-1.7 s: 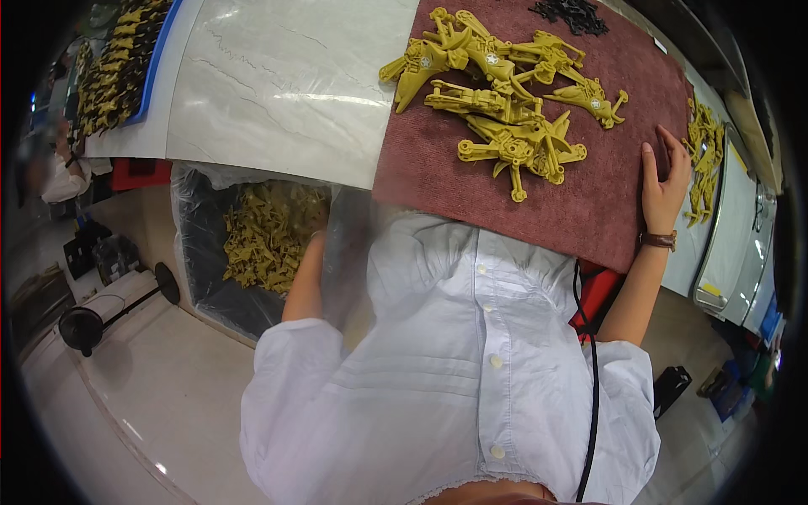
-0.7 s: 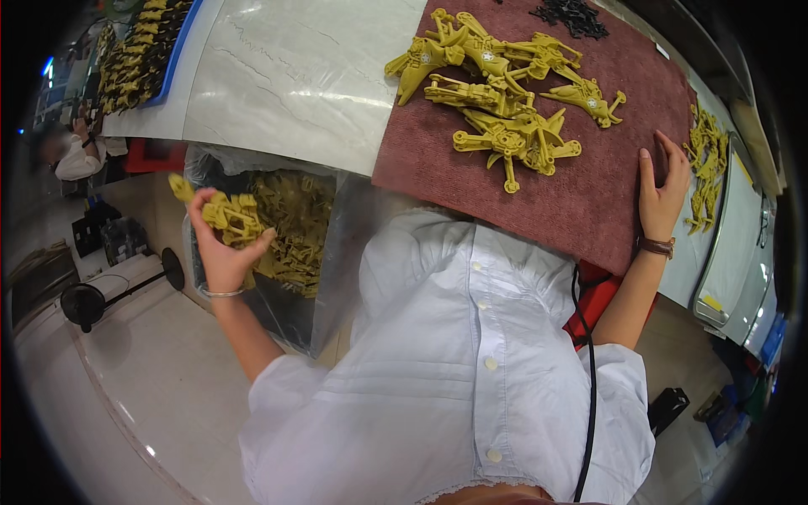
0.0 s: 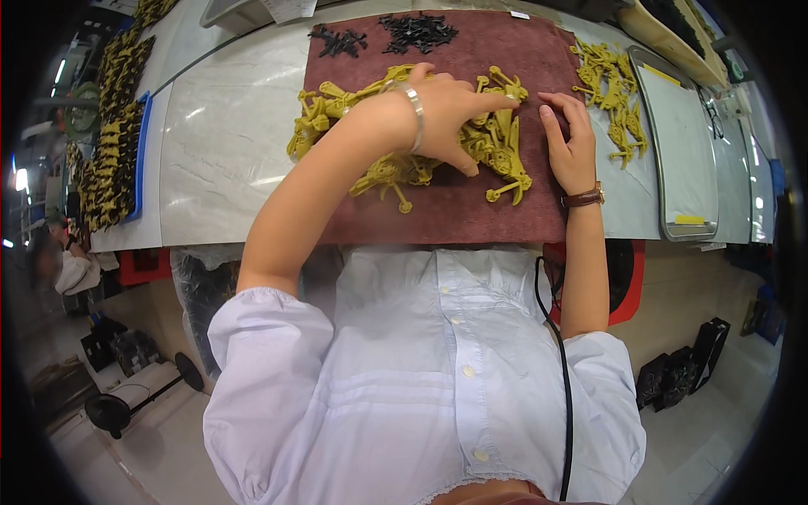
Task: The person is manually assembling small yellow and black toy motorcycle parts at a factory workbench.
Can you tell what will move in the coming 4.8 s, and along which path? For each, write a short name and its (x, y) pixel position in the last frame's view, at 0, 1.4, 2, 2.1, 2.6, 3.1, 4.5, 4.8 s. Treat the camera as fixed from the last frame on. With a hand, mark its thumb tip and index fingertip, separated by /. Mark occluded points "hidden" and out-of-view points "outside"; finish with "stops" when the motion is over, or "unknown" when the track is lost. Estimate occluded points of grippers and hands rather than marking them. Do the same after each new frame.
yellow toy motorcycle frame: hidden (531, 131) (511, 114) (506, 111) (570, 121) (529, 36) stops
yellow toy motorcycle frame: hidden hidden hidden hidden (533, 171) (533, 171) (541, 126) (539, 72)
yellow toy frame half: hidden hidden hidden hidden (604, 117) (628, 155) hidden hidden
yellow toy frame half: hidden hidden hidden hidden hidden hidden (632, 114) (618, 93)
left hand: (459, 159)/(510, 106) (493, 106)/(487, 73) (484, 90)/(480, 62) (486, 93)/(484, 69) (553, 78)/(555, 68) (505, 33)/(497, 36) (537, 90)/(539, 74) (519, 53)/(512, 45)
right hand: (540, 114)/(544, 96) (535, 176)/(553, 170) (506, 160)/(525, 118) (514, 158)/(524, 116) (621, 150)/(614, 121) (627, 190)/(639, 159) (627, 137)/(633, 117) (623, 114)/(633, 81)

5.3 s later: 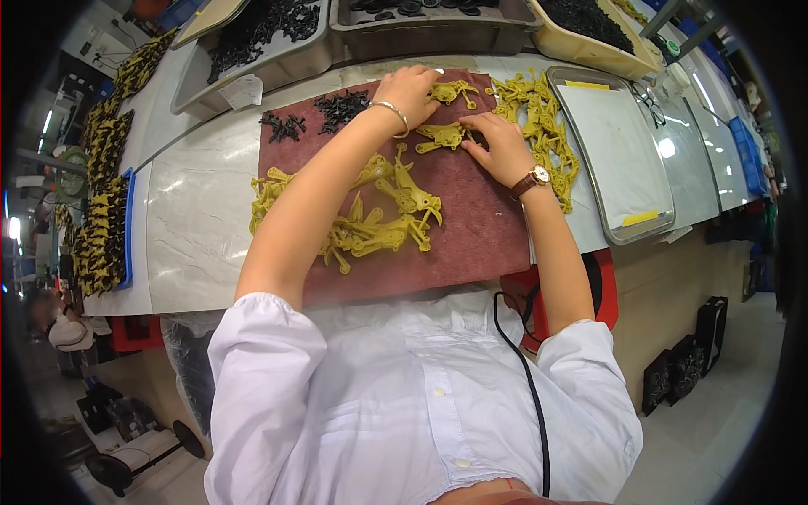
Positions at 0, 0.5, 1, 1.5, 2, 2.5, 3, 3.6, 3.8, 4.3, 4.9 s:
yellow toy motorcycle frame: (412, 196) (412, 196) (419, 200) (416, 195) (408, 180) (411, 223) (429, 241) (472, 198) (474, 187) (472, 185) (478, 167)
left hand: (436, 106)/(435, 80) (441, 98)/(435, 75) (399, 194)/(410, 172) (390, 199)/(402, 178) (395, 160)/(402, 149) (391, 226)/(369, 169) (418, 242)/(407, 189) (458, 208)/(441, 159) (457, 204)/(454, 157) (449, 201)/(461, 176) (454, 186)/(457, 170)
right hand: (468, 147)/(466, 124) (472, 134)/(468, 118) (482, 140)/(476, 123) (477, 136)/(469, 117) (460, 207)/(433, 186) (437, 257)/(431, 226) (446, 278)/(442, 249) (569, 148)/(569, 119) (559, 150)/(555, 118) (469, 142)/(463, 115) (475, 130)/(459, 109)

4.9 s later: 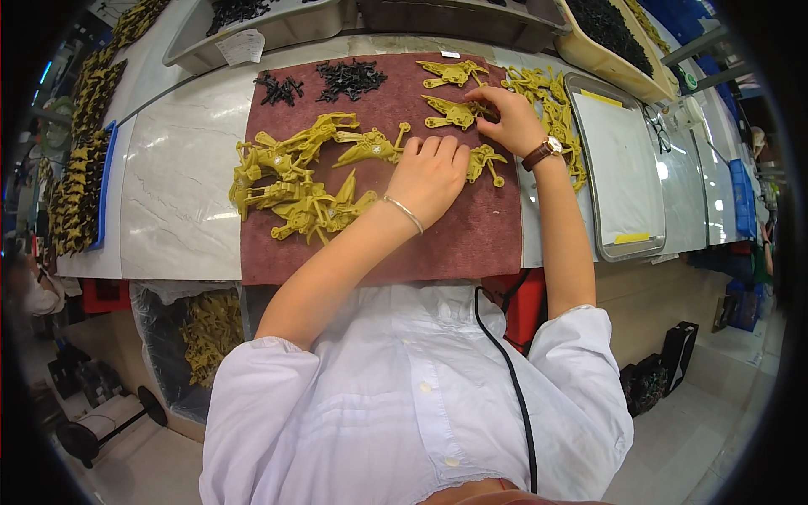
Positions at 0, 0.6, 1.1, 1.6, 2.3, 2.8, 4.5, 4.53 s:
yellow toy motorcycle frame: hidden (404, 199) (413, 218) (411, 239) (444, 232) (442, 224) (470, 225) (470, 225)
yellow toy motorcycle frame: (306, 216) (306, 216) (306, 216) (306, 216) (306, 216) (306, 216) (374, 236) (376, 237)
left hand: (452, 176)/(457, 160) (398, 231)/(412, 184) (392, 237)/(368, 164) (391, 222)/(397, 181) (423, 216)/(425, 185) (433, 218)/(426, 175) (359, 246)/(351, 203) (357, 247)/(353, 209)
right hand: (481, 121)/(468, 97) (460, 214)/(442, 185) (455, 264)/(461, 239) (428, 281)/(432, 266) (463, 248)/(460, 228) (545, 220)/(548, 193) (399, 290)/(386, 271) (401, 297)/(389, 282)

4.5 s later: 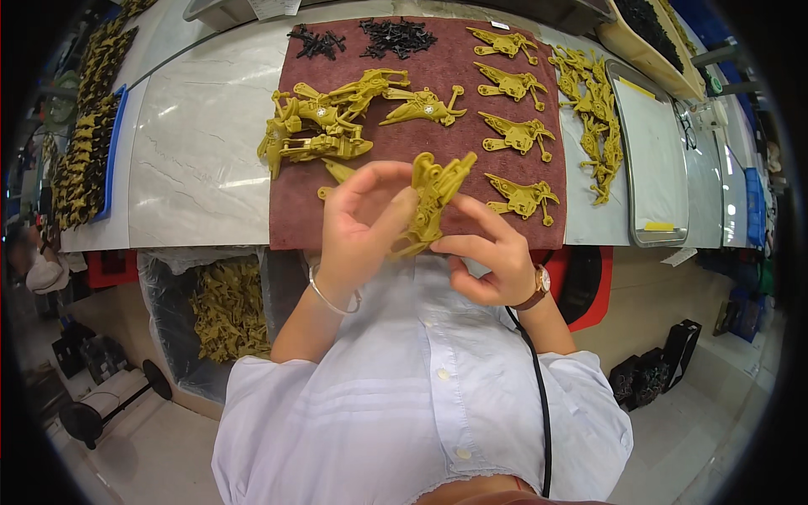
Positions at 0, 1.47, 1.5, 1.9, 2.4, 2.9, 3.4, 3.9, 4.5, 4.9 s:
yellow toy motorcycle frame: (432, 199) (449, 209) (452, 208) (336, 217) (321, 223) (316, 220) (302, 223) stops
yellow toy motorcycle frame: (336, 177) (336, 177) (336, 177) (336, 177) (336, 177) (391, 174) (401, 215) (453, 217) (426, 203) (415, 196)
yellow toy frame half: hidden (483, 192) (487, 187) (591, 144) hidden hidden hidden hidden hidden hidden
left hand: (416, 207)/(412, 166) (427, 186)/(437, 150) (429, 184)/(440, 148) (298, 207)/(294, 177) (296, 226)/(288, 195) (297, 208)/(280, 184) (381, 197)/(393, 162) (432, 198)/(437, 168) (404, 197)/(390, 151) (394, 228)/(391, 179)
right hand: (451, 266)/(443, 249) (499, 222)/(487, 185) (508, 217)/(490, 183) (590, 180)/(597, 147) (422, 206)/(393, 189) (454, 199)/(440, 180) (424, 250)/(415, 212) (471, 240)/(466, 217) (610, 179)/(620, 151) (602, 164)/(604, 129)

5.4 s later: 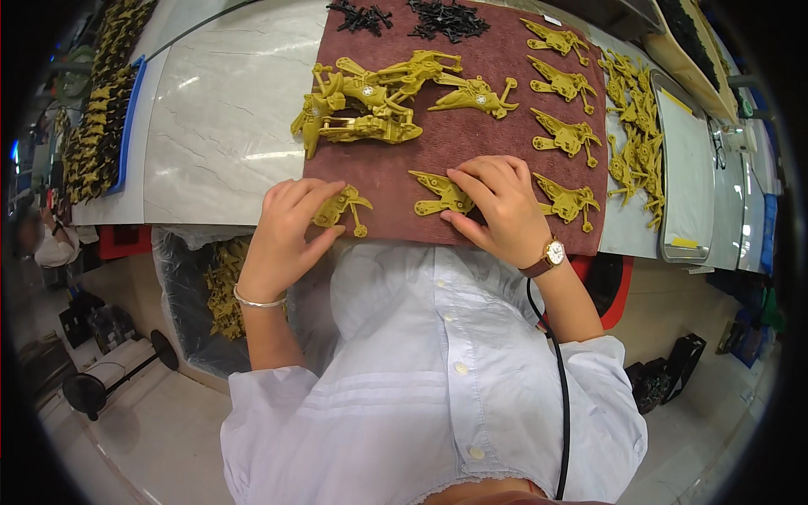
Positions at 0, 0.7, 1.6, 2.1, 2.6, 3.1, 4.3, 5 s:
yellow frame half with sticker: (475, 96) (475, 96) (475, 96) (475, 96) (475, 96) (475, 96) (475, 96) (458, 78)
yellow toy motorcycle frame: (420, 68) (420, 68) (405, 71) (422, 30) (425, 124) (418, 179) (446, 138) (463, 139)
yellow toy frame with sticker: (365, 90) (365, 90) (348, 84) (300, 88) (279, 118) stops
yellow toy motorcycle frame: (311, 120) (314, 117) (215, 150) stops
left hand: (334, 235)/(341, 187) (331, 120)/(332, 64) (319, 101)/(362, 62) (280, 114)/(281, 81) (404, 129)/(395, 76) (393, 159)/(405, 122) (421, 152)/(414, 99) (440, 136)/(442, 119)
right hand: (454, 218)/(453, 176) (419, 151)/(412, 111) (424, 85)/(420, 59) (434, 63)/(431, 40) (447, 155)/(454, 121) (441, 224)/(444, 202) (622, 109)/(624, 73) (485, 44)/(474, 39)

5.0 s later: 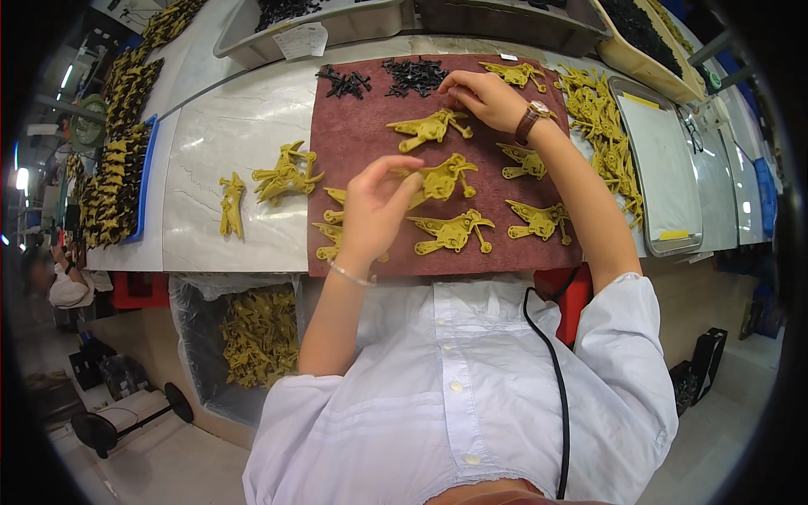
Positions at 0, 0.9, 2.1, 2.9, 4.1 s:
yellow toy motorcycle frame: (437, 179) (452, 177) (454, 168) stops
yellow toy motorcycle frame: (336, 205) (369, 205) (349, 193) (357, 179) (339, 184)
left hand: (417, 180)/(418, 165) (374, 227)/(375, 184) (305, 207)/(279, 163) (325, 193)/(319, 169) (283, 191)/(276, 154)
right hand: (450, 93)/(440, 89) (465, 182)/(451, 149) (401, 244)/(396, 219) (615, 201)/(628, 176) (359, 207)/(352, 172)

